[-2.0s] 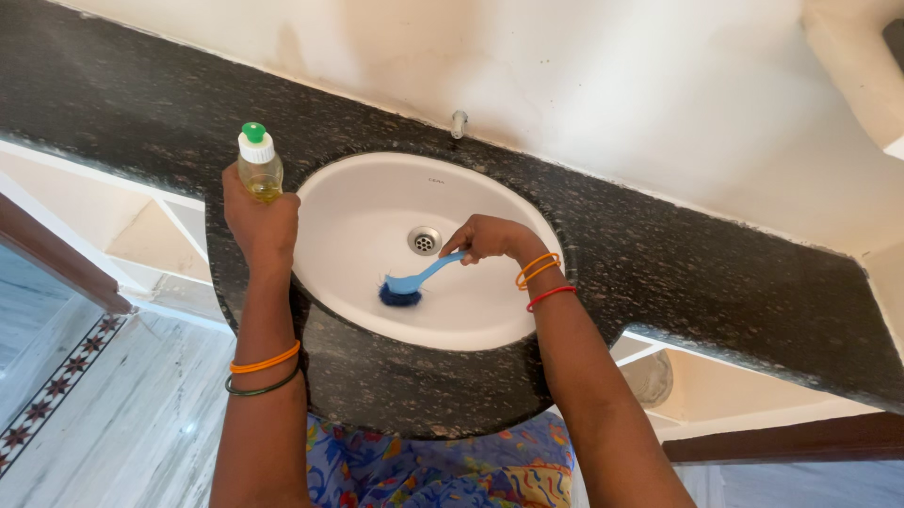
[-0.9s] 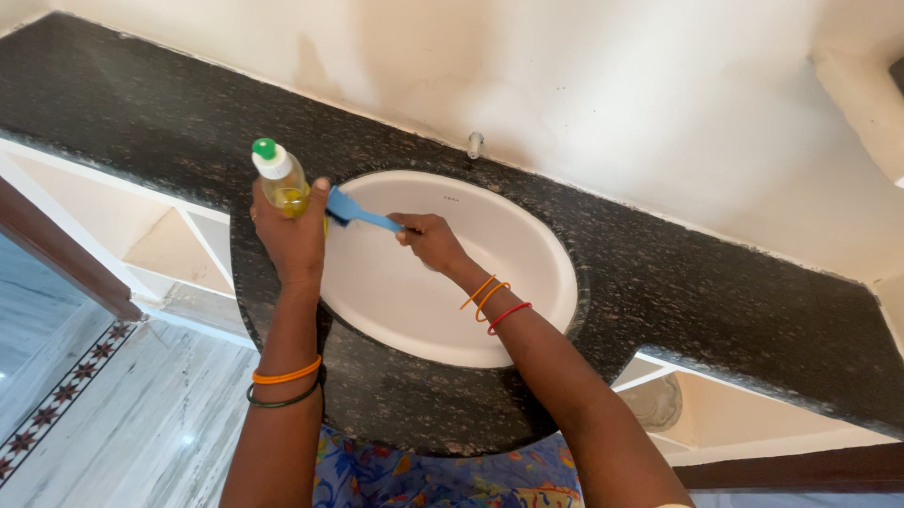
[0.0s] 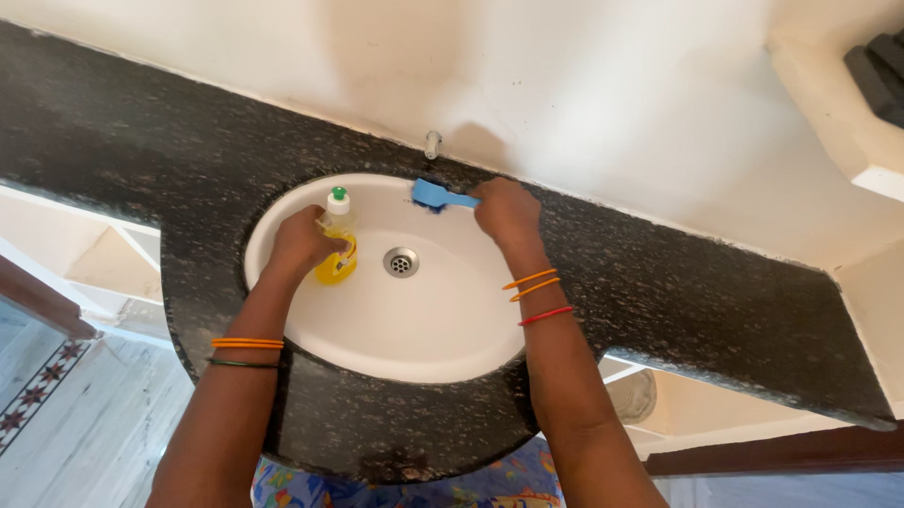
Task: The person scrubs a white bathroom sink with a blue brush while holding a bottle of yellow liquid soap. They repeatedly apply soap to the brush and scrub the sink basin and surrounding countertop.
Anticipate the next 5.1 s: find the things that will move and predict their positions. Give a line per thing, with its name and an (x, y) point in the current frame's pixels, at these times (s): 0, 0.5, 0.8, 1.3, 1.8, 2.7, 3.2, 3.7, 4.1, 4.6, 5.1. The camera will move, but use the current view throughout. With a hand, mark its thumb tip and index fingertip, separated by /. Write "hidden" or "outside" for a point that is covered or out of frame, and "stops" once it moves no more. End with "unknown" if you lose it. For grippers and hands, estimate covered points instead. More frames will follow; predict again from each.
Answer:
blue scrub brush: (446, 198) (446, 243) (442, 235) (426, 230) (465, 245) (431, 210) (394, 188) (383, 187) (435, 201) (499, 297) (459, 321)
yellow liquid soap bottle: (336, 243) (396, 243) (396, 243) (392, 225) (259, 126) (270, 116) (268, 123) stops
left hand: (347, 250)/(322, 215) (332, 259)/(336, 229) (377, 266)/(362, 221) (400, 228)/(382, 206) (272, 130)/(236, 119) (304, 142)/(282, 138) (403, 205)/(400, 205) (362, 198)/(365, 210) (414, 214)/(413, 220) (470, 288)/(462, 302) (434, 304)/(416, 318)
right hand: (484, 206)/(471, 195) (474, 229)/(475, 229) (470, 224)/(472, 226) (454, 233)/(447, 225) (494, 224)/(493, 225) (472, 215)/(465, 211) (409, 228)/(405, 218) (484, 181)/(498, 166) (503, 166)/(504, 167) stops

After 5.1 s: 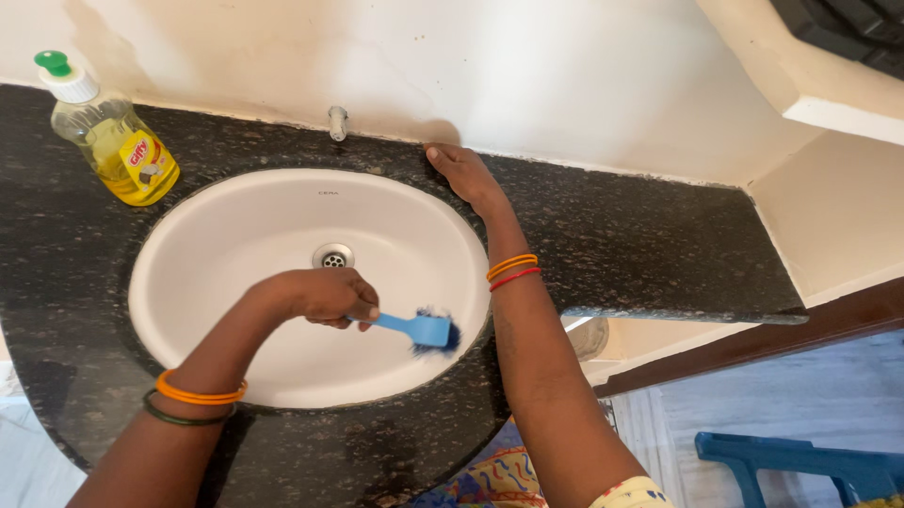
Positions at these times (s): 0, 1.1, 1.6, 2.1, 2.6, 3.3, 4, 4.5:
blue scrub brush: (405, 326) (294, 264) (338, 273) (350, 237) (345, 247) (347, 253) (357, 243) (353, 245)
yellow liquid soap bottle: (116, 141) (116, 141) (116, 141) (116, 141) (116, 141) (103, 153) (82, 159) (102, 205)
left hand: (374, 314)/(357, 333) (294, 285)/(280, 264) (342, 305)/(330, 286) (132, 243)/(57, 230) (132, 221)/(74, 212) (167, 182)/(48, 139) (134, 178)/(109, 183) (147, 196)/(127, 209)
right hand: (427, 148)/(428, 148) (316, 249)/(364, 280) (352, 278)/(354, 279) (371, 230)/(373, 234) (381, 238)/(387, 248) (379, 239)/(377, 243) (389, 231)/(391, 236) (382, 239)/(386, 244)

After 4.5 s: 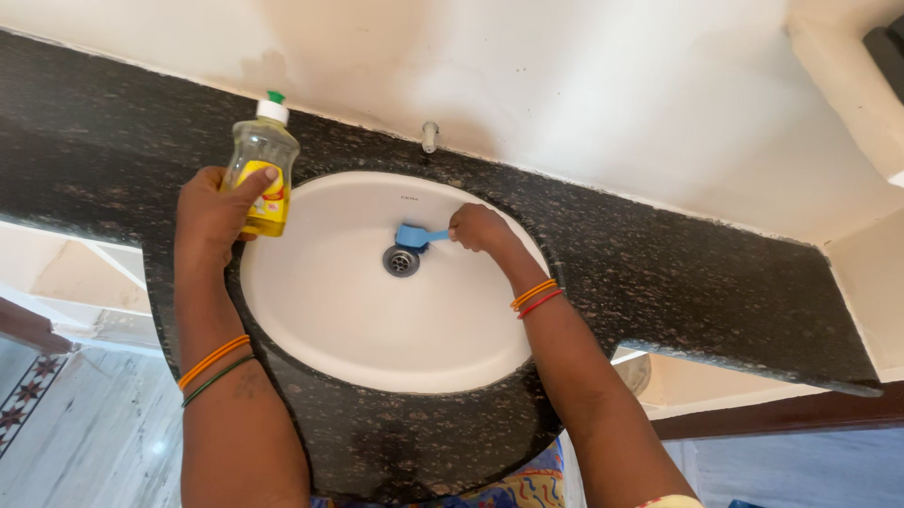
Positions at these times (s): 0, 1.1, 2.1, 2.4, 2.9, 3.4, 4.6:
blue scrub brush: (425, 237) (417, 255) (349, 260) (473, 256) (424, 242) (398, 224) (325, 181)
yellow liquid soap bottle: (263, 172) (283, 183) (284, 186) (284, 184) (286, 184) (194, 132) (136, 127)
left hand: (271, 170)/(248, 179) (298, 201)/(273, 184) (301, 203)/(276, 191) (302, 203)/(279, 190) (302, 202)/(278, 189) (236, 148)/(193, 137) (194, 145)/(147, 137)
right hand: (452, 235)/(455, 240) (449, 246)/(449, 252) (389, 261)/(391, 264) (484, 227)/(488, 233) (442, 243)/(444, 242) (437, 219)/(429, 204) (353, 202)/(337, 184)

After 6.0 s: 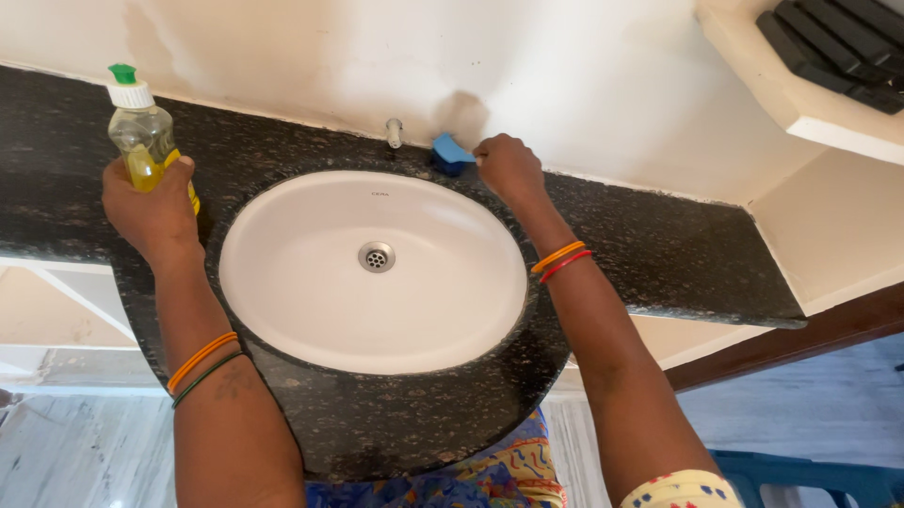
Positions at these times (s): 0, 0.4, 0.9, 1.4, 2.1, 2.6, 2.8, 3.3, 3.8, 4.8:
blue scrub brush: (463, 154) (556, 216) (542, 300) (540, 280) (445, 334) (321, 303) (293, 233) (475, 205) (401, 232) (401, 275)
left hand: (188, 162)/(141, 153) (187, 164)/(143, 154) (185, 166)/(139, 152) (184, 168)/(141, 156) (185, 163)/(141, 151) (188, 164)/(153, 158) (189, 162)/(149, 157) (199, 166)/(159, 158) stops
right hand: (480, 159)/(475, 155) (582, 218)/(574, 214) (575, 296)/(556, 289) (576, 267)/(554, 263) (481, 307)/(460, 309) (370, 286)/(352, 282) (333, 236)/(319, 223) (500, 202)/(484, 198) (421, 231)/(421, 228) (431, 258)/(434, 262)

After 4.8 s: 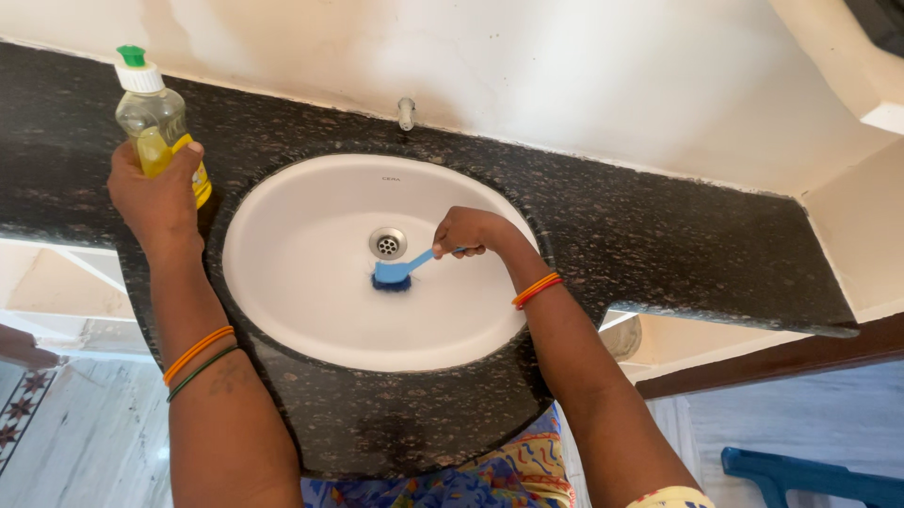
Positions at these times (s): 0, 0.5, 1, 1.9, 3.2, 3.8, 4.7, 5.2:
blue scrub brush: (408, 267) (372, 253) (395, 225) (426, 224) (408, 274) (526, 296) (566, 332) (377, 402)
yellow liquid soap bottle: (160, 134) (169, 138) (230, 151) (236, 147) (229, 134) (217, 201) (187, 272) (181, 272)
left hand: (197, 149)/(155, 136) (204, 154)/(162, 137) (252, 174)/(221, 144) (259, 172)/(225, 145) (252, 166)/(215, 140) (252, 224)/(209, 199) (230, 272)/(172, 247) (224, 273)/(157, 249)
right hand: (440, 251)/(443, 255) (402, 254)/(402, 252) (420, 233)/(414, 231) (447, 225)/(452, 230) (434, 273)/(434, 274) (571, 290)/(573, 294) (603, 320)/(602, 329) (424, 381)/(422, 380)

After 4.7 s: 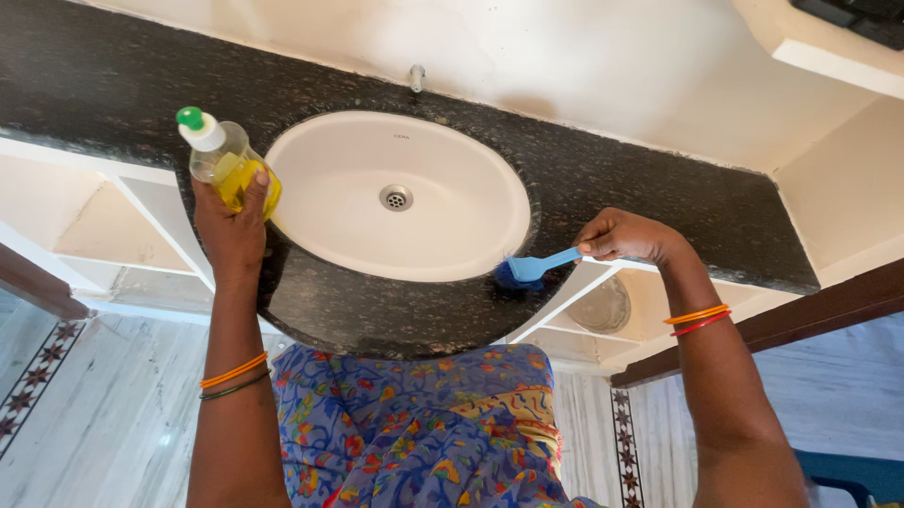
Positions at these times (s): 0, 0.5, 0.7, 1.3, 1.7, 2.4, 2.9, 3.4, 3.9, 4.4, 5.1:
blue scrub brush: (542, 264) (375, 302) (490, 292) (305, 230) (295, 136) (502, 151) (521, 250) (544, 221) (523, 170) (457, 265) (410, 181)
yellow liquid soap bottle: (230, 169) (226, 171) (222, 176) (174, 188) (184, 183) (195, 178) (190, 177) (191, 174) (192, 176) (195, 172) (206, 170)
left hand: (263, 172)/(220, 151) (259, 173)/(208, 154) (252, 176)/(198, 154) (199, 176)/(143, 175) (210, 173)/(158, 165) (225, 174)/(174, 161) (223, 175)/(168, 160) (225, 177)/(175, 162) (224, 178)/(178, 163) (228, 175)/(186, 164) (235, 170)/(200, 164)
right hand: (574, 251)/(575, 262) (415, 286)/(414, 290) (525, 271)/(533, 279) (348, 220)/(351, 228) (324, 152)/(326, 156) (520, 164)/(524, 169) (551, 267)/(554, 278) (566, 224)/(563, 215) (542, 171)/(537, 165) (485, 252)/(472, 248) (420, 183)/(427, 183)

